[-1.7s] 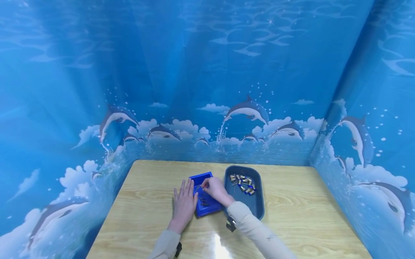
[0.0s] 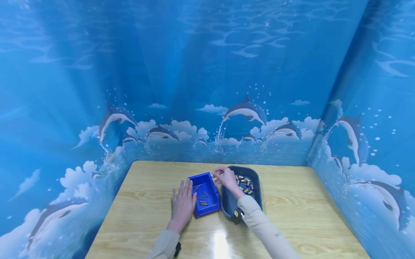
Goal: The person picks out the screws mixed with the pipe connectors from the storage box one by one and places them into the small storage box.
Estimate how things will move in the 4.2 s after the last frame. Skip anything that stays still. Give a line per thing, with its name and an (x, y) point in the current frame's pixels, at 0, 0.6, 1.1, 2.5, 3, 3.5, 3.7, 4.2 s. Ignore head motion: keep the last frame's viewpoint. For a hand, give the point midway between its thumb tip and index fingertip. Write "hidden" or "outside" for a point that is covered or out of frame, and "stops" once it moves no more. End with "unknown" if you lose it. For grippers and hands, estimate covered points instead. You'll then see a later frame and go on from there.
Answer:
thin metal screw: hidden hidden hidden (230, 180) (226, 177) (213, 176) (206, 179) (199, 189)
right hand: (212, 173) (229, 179) (233, 186) (229, 179) (227, 174) (214, 174) (206, 178) (201, 190)

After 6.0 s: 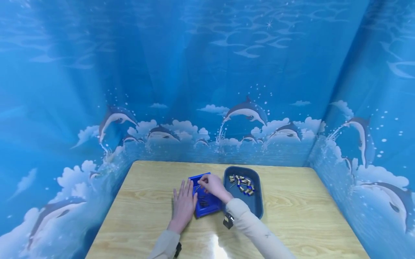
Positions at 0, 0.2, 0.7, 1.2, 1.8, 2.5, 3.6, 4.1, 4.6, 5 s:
thin metal screw: hidden hidden hidden hidden hidden (232, 177) (221, 178) (208, 180) (199, 188) (197, 192)
right hand: (198, 183) (203, 178) (223, 172) (233, 175) (234, 179) (233, 177) (223, 175) (208, 177) (199, 189) (198, 192)

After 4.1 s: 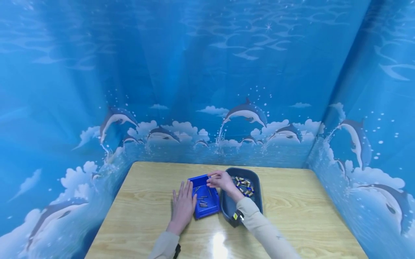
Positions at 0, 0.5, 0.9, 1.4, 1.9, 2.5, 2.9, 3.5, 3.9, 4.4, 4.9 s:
thin metal screw: (207, 181) (198, 189) (197, 193) hidden hidden (202, 198) stops
right hand: (208, 178) (199, 190) (197, 193) (198, 196) (195, 191) (208, 175) (226, 175) (234, 180) (237, 182) (235, 185) (232, 184)

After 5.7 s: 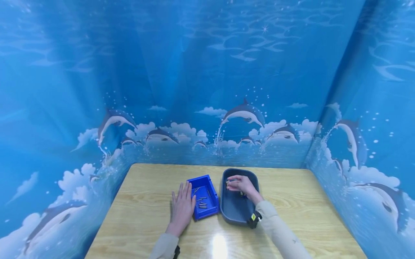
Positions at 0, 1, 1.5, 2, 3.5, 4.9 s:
thin metal screw: (227, 183) (205, 181) (198, 190) hidden (201, 199) (201, 199)
right hand: (228, 182) (205, 179) (198, 191) (196, 196) (214, 174) (242, 182)

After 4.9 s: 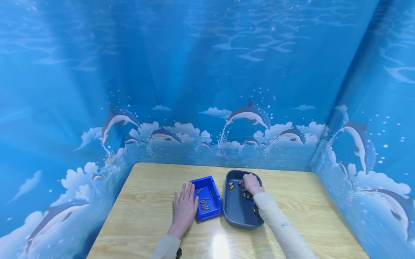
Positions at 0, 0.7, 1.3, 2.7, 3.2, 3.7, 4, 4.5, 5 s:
thin metal screw: hidden hidden (239, 181) (208, 183) (200, 193) hidden hidden hidden (204, 200)
right hand: (246, 185) (244, 188) (239, 182) (208, 183) (201, 194) (202, 198) (202, 200) (199, 195) (207, 182)

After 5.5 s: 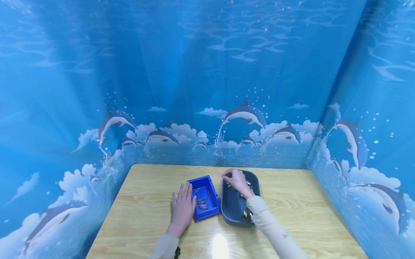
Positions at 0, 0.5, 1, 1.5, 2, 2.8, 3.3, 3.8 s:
thin metal screw: hidden hidden hidden hidden (228, 187) (226, 186) (223, 180) (212, 177)
right hand: (221, 177) (231, 183) (230, 188) (231, 192) (228, 188) (226, 185) (223, 178) (212, 176)

